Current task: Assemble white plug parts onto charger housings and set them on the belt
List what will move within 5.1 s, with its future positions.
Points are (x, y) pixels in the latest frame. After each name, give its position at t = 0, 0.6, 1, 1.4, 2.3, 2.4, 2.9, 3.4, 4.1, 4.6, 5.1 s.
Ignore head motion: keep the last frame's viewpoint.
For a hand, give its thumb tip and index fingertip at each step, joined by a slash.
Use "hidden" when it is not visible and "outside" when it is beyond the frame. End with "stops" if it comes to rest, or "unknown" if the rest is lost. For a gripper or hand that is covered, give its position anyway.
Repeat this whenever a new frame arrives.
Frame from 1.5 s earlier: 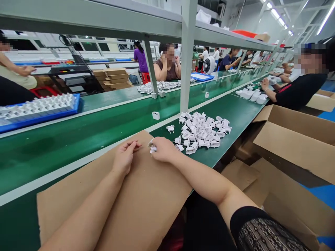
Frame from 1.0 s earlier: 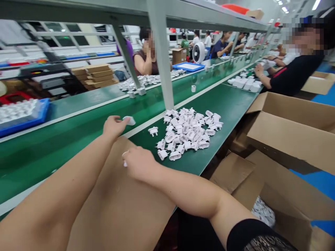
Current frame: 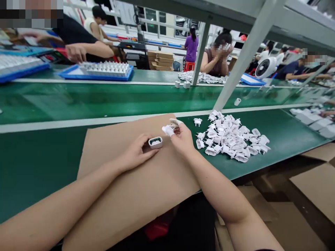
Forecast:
white charger housing: (155, 142) (127, 146) (124, 148) (123, 150) (124, 136) (123, 123) (107, 102) (63, 102) stops
white two-pin plug part: (168, 130) (122, 143) (120, 144) (119, 146) (116, 131) (118, 119) (103, 96) (55, 95) stops
white two-pin plug part: (198, 121) (198, 121) (198, 121) (198, 121) hidden hidden hidden (175, 125) (169, 129) (171, 131) (168, 138)
left hand: (157, 148)/(158, 139) (156, 148)/(156, 146) (155, 148)/(156, 144) (155, 148)/(154, 147) (151, 132)/(150, 127) (148, 126)/(145, 121) (121, 106)/(108, 99) (165, 139)/(166, 130) (164, 137)/(167, 135) (162, 127)/(162, 126) (180, 112)/(185, 101)
right hand: (164, 129)/(167, 121) (163, 144)/(149, 138) (164, 142)/(150, 138) (165, 141)/(154, 142) (187, 124)/(189, 120) (189, 125)/(189, 121) (190, 127)/(187, 125) (173, 126)/(171, 117) (165, 128)/(169, 123) (170, 135)/(167, 128) (172, 141)/(166, 137)

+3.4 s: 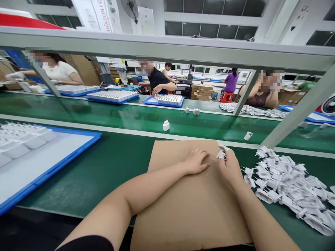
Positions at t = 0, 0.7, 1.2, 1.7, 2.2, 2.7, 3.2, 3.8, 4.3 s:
white charger housing: (248, 136) (248, 136) (248, 136) (248, 136) (247, 143) (237, 174) (214, 162) (208, 162) (206, 162)
white two-pin plug part: (221, 155) (214, 156) (221, 160) (221, 165) (228, 157) (228, 159) (220, 157) (211, 161) (209, 161)
left hand: (210, 166)/(211, 157) (210, 164)/(212, 163) (208, 153)/(207, 152) (223, 142)/(229, 132) (218, 143)/(215, 140) (211, 173)/(205, 170) (211, 171)/(210, 166) (211, 170)/(210, 169) (210, 171)/(207, 169)
right hand: (221, 156)/(219, 146) (214, 156)/(216, 151) (215, 163)/(214, 155) (216, 169)/(210, 164) (216, 157)/(216, 152) (218, 156)/(218, 152) (216, 154)/(217, 153) (214, 164)/(207, 158) (213, 166)/(205, 161)

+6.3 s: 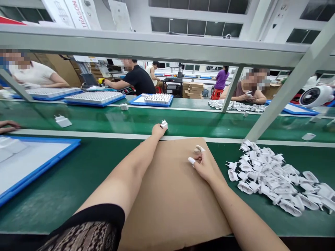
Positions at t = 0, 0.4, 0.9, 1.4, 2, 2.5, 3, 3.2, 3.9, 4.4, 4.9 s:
white charger housing: (164, 126) (35, 123) stops
white two-pin plug part: (164, 123) (35, 117) stops
left hand: (168, 128)/(163, 125) (197, 162)/(198, 147) (198, 176)/(194, 175) (198, 180)/(195, 178) stops
right hand: (189, 158)/(195, 147) (194, 153)/(191, 154) (195, 151)/(191, 160) (192, 154)/(188, 159) (189, 158)/(187, 160) stops

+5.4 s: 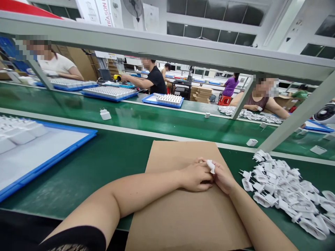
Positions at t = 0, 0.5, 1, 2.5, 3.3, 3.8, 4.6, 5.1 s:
white charger housing: (252, 142) (252, 142) (252, 142) (252, 142) (212, 136) (216, 151) (215, 164) (208, 164)
white two-pin plug part: hidden hidden hidden hidden (209, 169) (223, 160) (220, 160) (213, 164)
left hand: (211, 186)/(209, 184) (211, 186)/(209, 185) (211, 186)/(209, 184) (210, 183)/(209, 183) (208, 138)/(205, 129) (210, 153)/(208, 149) (211, 172)/(208, 168) (211, 172)/(208, 168)
right hand: (205, 164)/(200, 163) (205, 165)/(199, 163) (205, 165)/(200, 164) (236, 170)/(237, 164) (206, 169)/(206, 161) (220, 161)/(219, 154) (217, 158)/(218, 154) (211, 165)/(212, 157)

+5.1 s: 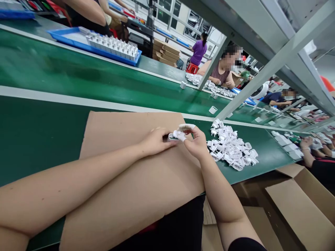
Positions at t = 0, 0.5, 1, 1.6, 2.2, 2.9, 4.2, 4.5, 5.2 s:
white charger housing: (173, 137) (169, 136) (172, 136) (172, 137) (171, 137) (170, 137) (152, 102) (135, 93) (112, 91)
white two-pin plug part: (179, 135) (176, 131) (179, 129) (177, 135) (174, 134) (172, 134) (150, 98) (134, 88) (110, 84)
white charger housing: (213, 110) (213, 110) (213, 110) (213, 110) (213, 110) (213, 110) (213, 110) (213, 110) (173, 121)
white two-pin plug part: hidden hidden hidden hidden hidden hidden hidden (208, 135) (201, 133)
left hand: (177, 142)/(175, 138) (176, 142)/(170, 138) (174, 149)/(176, 132) (177, 146)/(169, 139) (177, 145)/(169, 139) (175, 145)/(167, 139) (157, 108)/(150, 103) (142, 97)/(132, 91) (166, 124)/(163, 119)
right hand: (177, 135)/(179, 127) (177, 131)/(179, 124) (179, 131)/(182, 123) (174, 135)/(174, 128) (178, 140)/(168, 131) (180, 141)/(168, 132) (199, 144)/(198, 138) (203, 139)/(199, 132) (190, 130)/(189, 128)

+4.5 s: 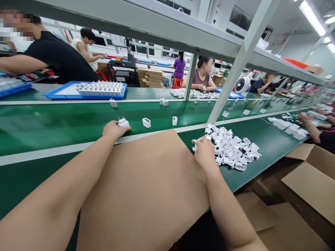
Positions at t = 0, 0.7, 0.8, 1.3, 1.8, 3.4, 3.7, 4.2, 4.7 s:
white charger housing: (124, 125) (103, 130) (103, 130) (103, 130) (103, 130) (103, 130) (103, 130) hidden hidden
white two-pin plug part: (122, 121) (100, 125) (100, 125) (100, 125) (100, 125) (100, 125) (100, 125) hidden hidden
white charger housing: (147, 123) (156, 145) (161, 164) (140, 176) (139, 176) (129, 134) stops
white two-pin plug part: (196, 146) (184, 149) (178, 152) (153, 165) (151, 165) (128, 129) stops
white charger housing: (175, 121) (175, 121) (175, 121) (175, 121) (175, 121) hidden (152, 165) (151, 171) (146, 173)
white two-pin plug part: hidden hidden hidden hidden hidden (198, 147) (179, 146) (166, 154) (159, 162)
left hand: (132, 126)/(121, 124) (158, 145)/(155, 141) (166, 160)/(163, 154) (164, 165)/(162, 164) (164, 166)/(160, 165) unknown
right hand: (198, 149)/(192, 142) (178, 146)/(179, 144) (173, 148)/(176, 145) (170, 160)/(158, 159) (168, 159)/(156, 161) (200, 149)/(197, 145) (178, 146)/(176, 138) (161, 157)/(163, 148) (163, 164)/(153, 159)

